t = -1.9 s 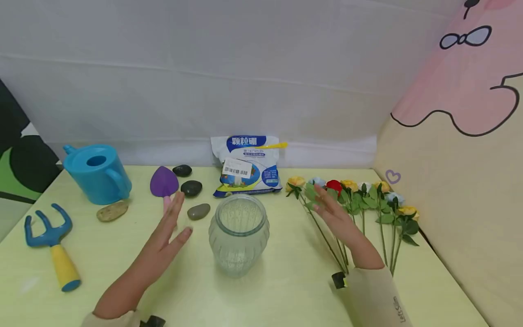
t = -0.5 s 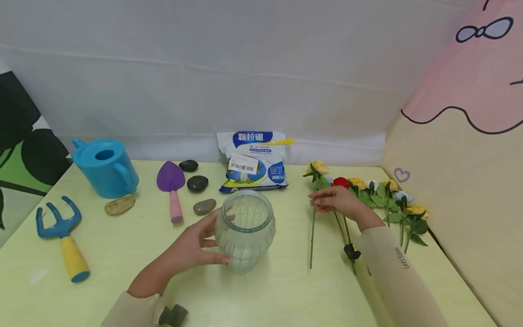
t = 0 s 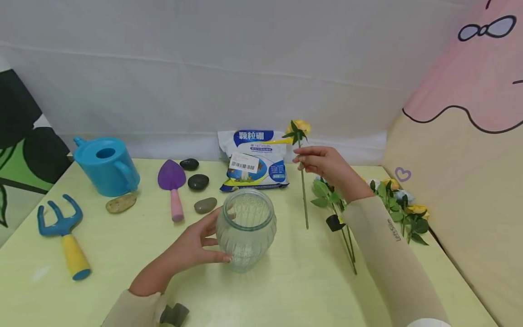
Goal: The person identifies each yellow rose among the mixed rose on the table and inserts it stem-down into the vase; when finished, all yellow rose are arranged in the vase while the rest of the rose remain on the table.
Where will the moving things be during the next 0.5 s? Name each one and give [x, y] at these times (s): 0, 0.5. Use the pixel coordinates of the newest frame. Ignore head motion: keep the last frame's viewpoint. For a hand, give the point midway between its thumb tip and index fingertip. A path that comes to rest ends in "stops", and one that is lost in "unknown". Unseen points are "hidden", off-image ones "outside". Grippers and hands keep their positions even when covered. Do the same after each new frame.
yellow rose: [302, 167] [255, 117]
right hand: [290, 155] [246, 110]

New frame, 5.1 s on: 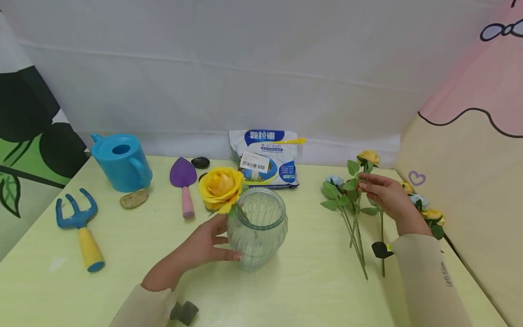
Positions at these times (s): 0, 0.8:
yellow rose: [360, 191] [321, 144]
right hand: [350, 178] [312, 128]

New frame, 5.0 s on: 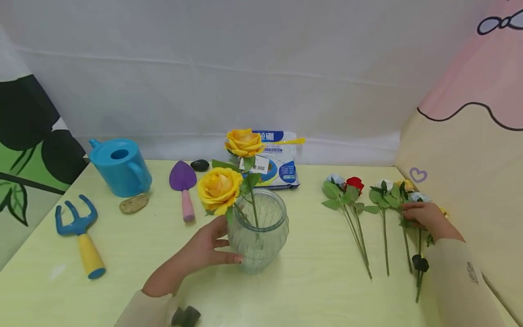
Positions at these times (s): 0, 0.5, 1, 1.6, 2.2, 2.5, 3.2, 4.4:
yellow rose: [402, 213] [399, 214] [406, 207] [367, 174] [319, 140] [307, 140] [288, 167] [274, 183]

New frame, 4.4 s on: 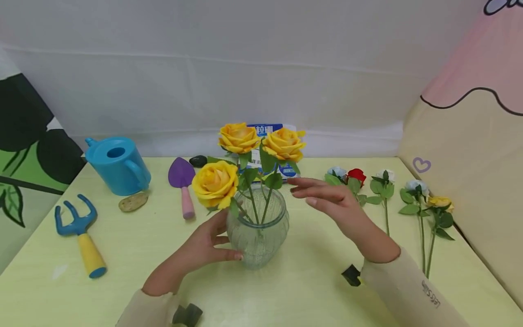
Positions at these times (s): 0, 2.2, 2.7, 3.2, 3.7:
yellow rose: [434, 230] [430, 227] [388, 185] [342, 149] [340, 168]
right hand: [292, 197] [415, 218] [378, 177] [339, 137] [314, 172]

